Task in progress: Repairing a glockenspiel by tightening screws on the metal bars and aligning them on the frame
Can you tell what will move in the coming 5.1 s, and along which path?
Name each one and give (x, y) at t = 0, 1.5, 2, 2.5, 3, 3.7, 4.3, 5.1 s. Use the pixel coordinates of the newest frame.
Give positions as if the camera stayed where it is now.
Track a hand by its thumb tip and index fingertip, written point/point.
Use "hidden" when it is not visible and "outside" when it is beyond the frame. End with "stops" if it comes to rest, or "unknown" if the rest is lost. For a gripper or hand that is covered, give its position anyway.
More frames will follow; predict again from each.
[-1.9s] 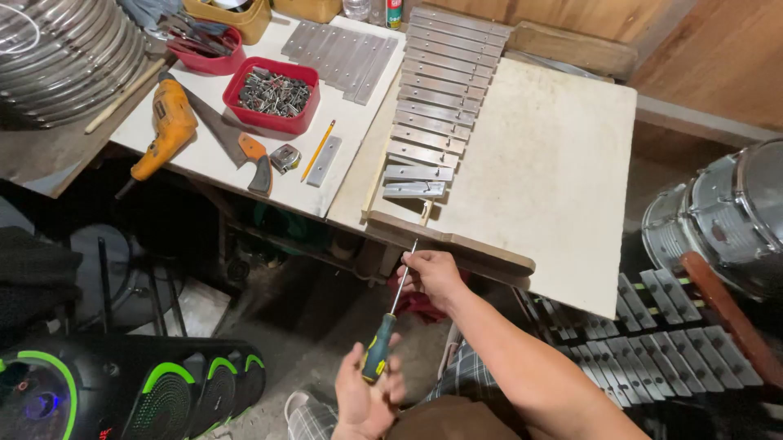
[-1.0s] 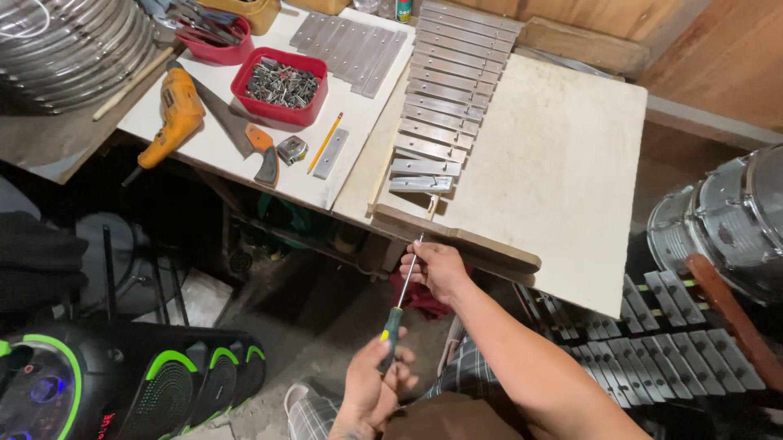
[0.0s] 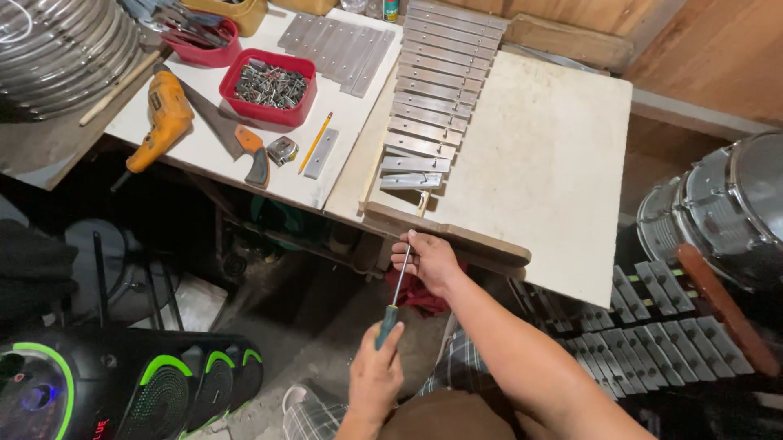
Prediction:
left hand: (392, 348)/(400, 325) (386, 334)/(371, 308) (377, 333)/(395, 322) (351, 330)/(379, 324) (380, 340)/(368, 312) (388, 339)/(385, 324) (386, 334)/(372, 305) (380, 337)/(366, 312)
right hand: (410, 231)/(401, 239) (401, 241)/(399, 254) (400, 245)/(398, 257) (400, 242)/(396, 252) (403, 241)/(398, 251) (404, 241)/(396, 244) (402, 246)/(397, 251) (406, 238)/(398, 245)

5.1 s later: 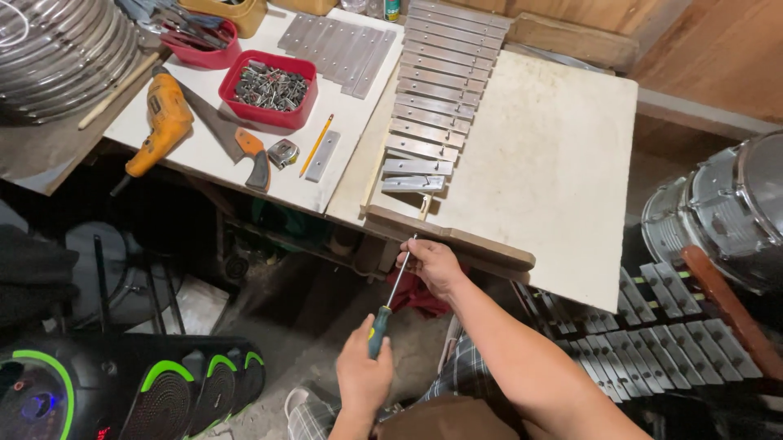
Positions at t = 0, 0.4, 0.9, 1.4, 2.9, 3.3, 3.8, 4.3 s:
left hand: (384, 341)/(371, 315) (391, 342)/(385, 319) (388, 348)/(375, 322) (390, 336)/(386, 317) (360, 333)/(378, 335) (386, 342)/(373, 312) (379, 337)/(393, 326) (392, 348)/(375, 318)
right hand: (410, 241)/(402, 248) (412, 240)/(403, 247) (404, 251)/(405, 266) (405, 244)/(402, 255) stops

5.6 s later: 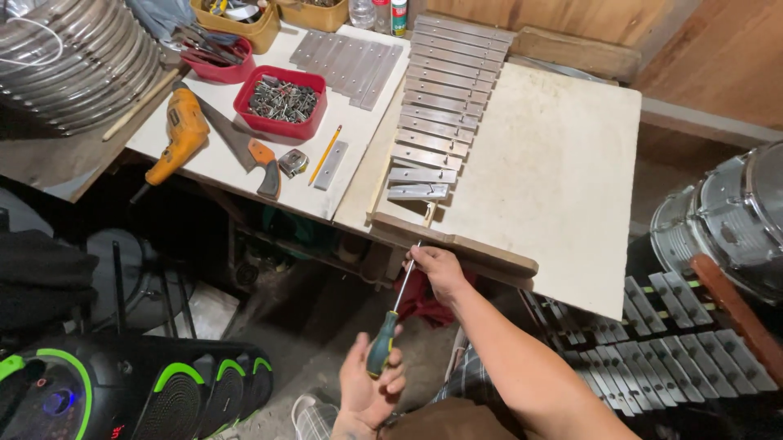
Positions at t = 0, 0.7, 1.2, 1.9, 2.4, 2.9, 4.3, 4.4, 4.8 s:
left hand: (364, 335)/(399, 329) (388, 344)/(404, 331) (365, 335)/(385, 318) (395, 354)/(379, 326) (391, 342)/(387, 324) (377, 334)/(390, 332) (388, 347)/(378, 313) (392, 346)/(380, 315) (387, 342)/(380, 317)

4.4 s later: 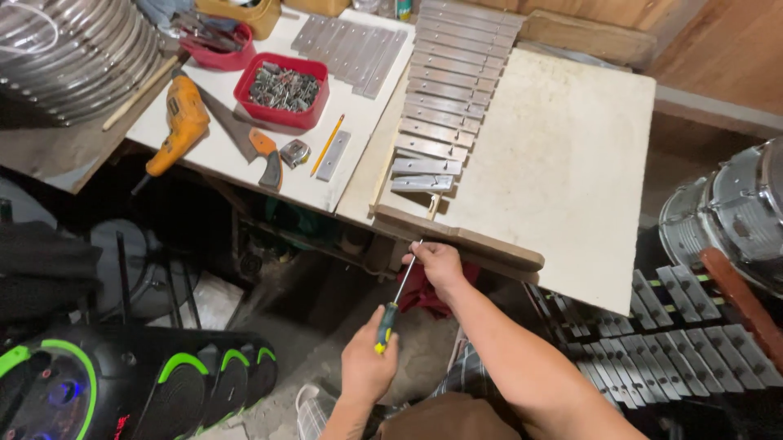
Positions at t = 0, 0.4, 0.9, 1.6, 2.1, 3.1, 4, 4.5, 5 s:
left hand: (394, 338)/(382, 306) (389, 334)/(382, 308) (371, 320)/(397, 320) (371, 327)/(389, 323) (385, 325)/(402, 322) (388, 321)/(401, 322) (388, 333)/(388, 316) (373, 324)/(404, 320) (400, 335)/(387, 305)
right hand: (413, 243)/(409, 250) (414, 243)/(409, 252) (411, 245)/(409, 251) (416, 242)/(410, 248) (418, 281)/(421, 287) (412, 248)/(412, 258) (412, 248)/(407, 248) (415, 246)/(409, 249) (416, 244)/(413, 247)

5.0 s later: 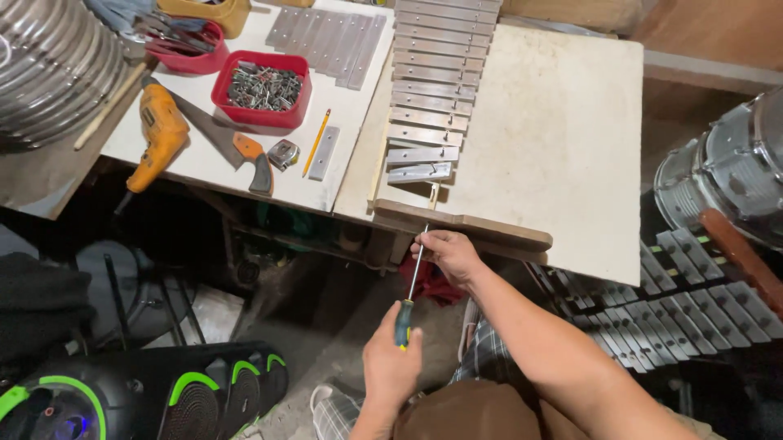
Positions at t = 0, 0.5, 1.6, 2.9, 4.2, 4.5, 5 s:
left hand: (416, 332)/(398, 302) (408, 340)/(392, 310) (397, 335)/(418, 317) (382, 335)/(393, 314) (408, 338)/(394, 313) (405, 337)/(397, 308) (415, 345)/(401, 321)

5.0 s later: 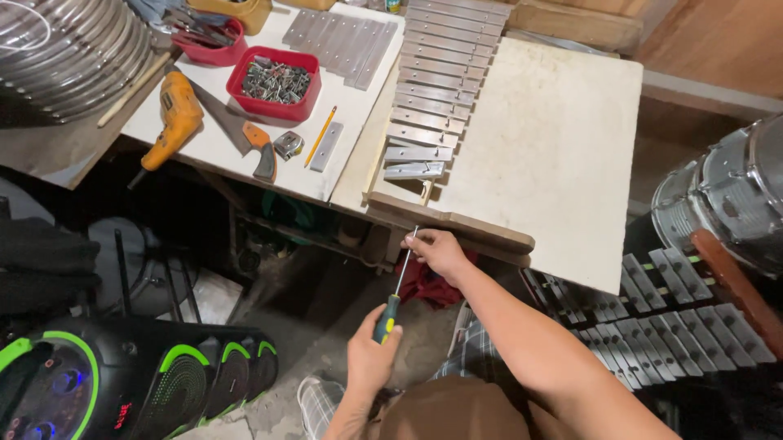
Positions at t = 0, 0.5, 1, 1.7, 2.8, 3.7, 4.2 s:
left hand: (396, 329)/(386, 306) (374, 310)/(388, 311) (389, 316)/(377, 289) (388, 320)/(376, 291) (389, 309)/(393, 296) (388, 307)/(393, 310) (387, 320)/(381, 305)

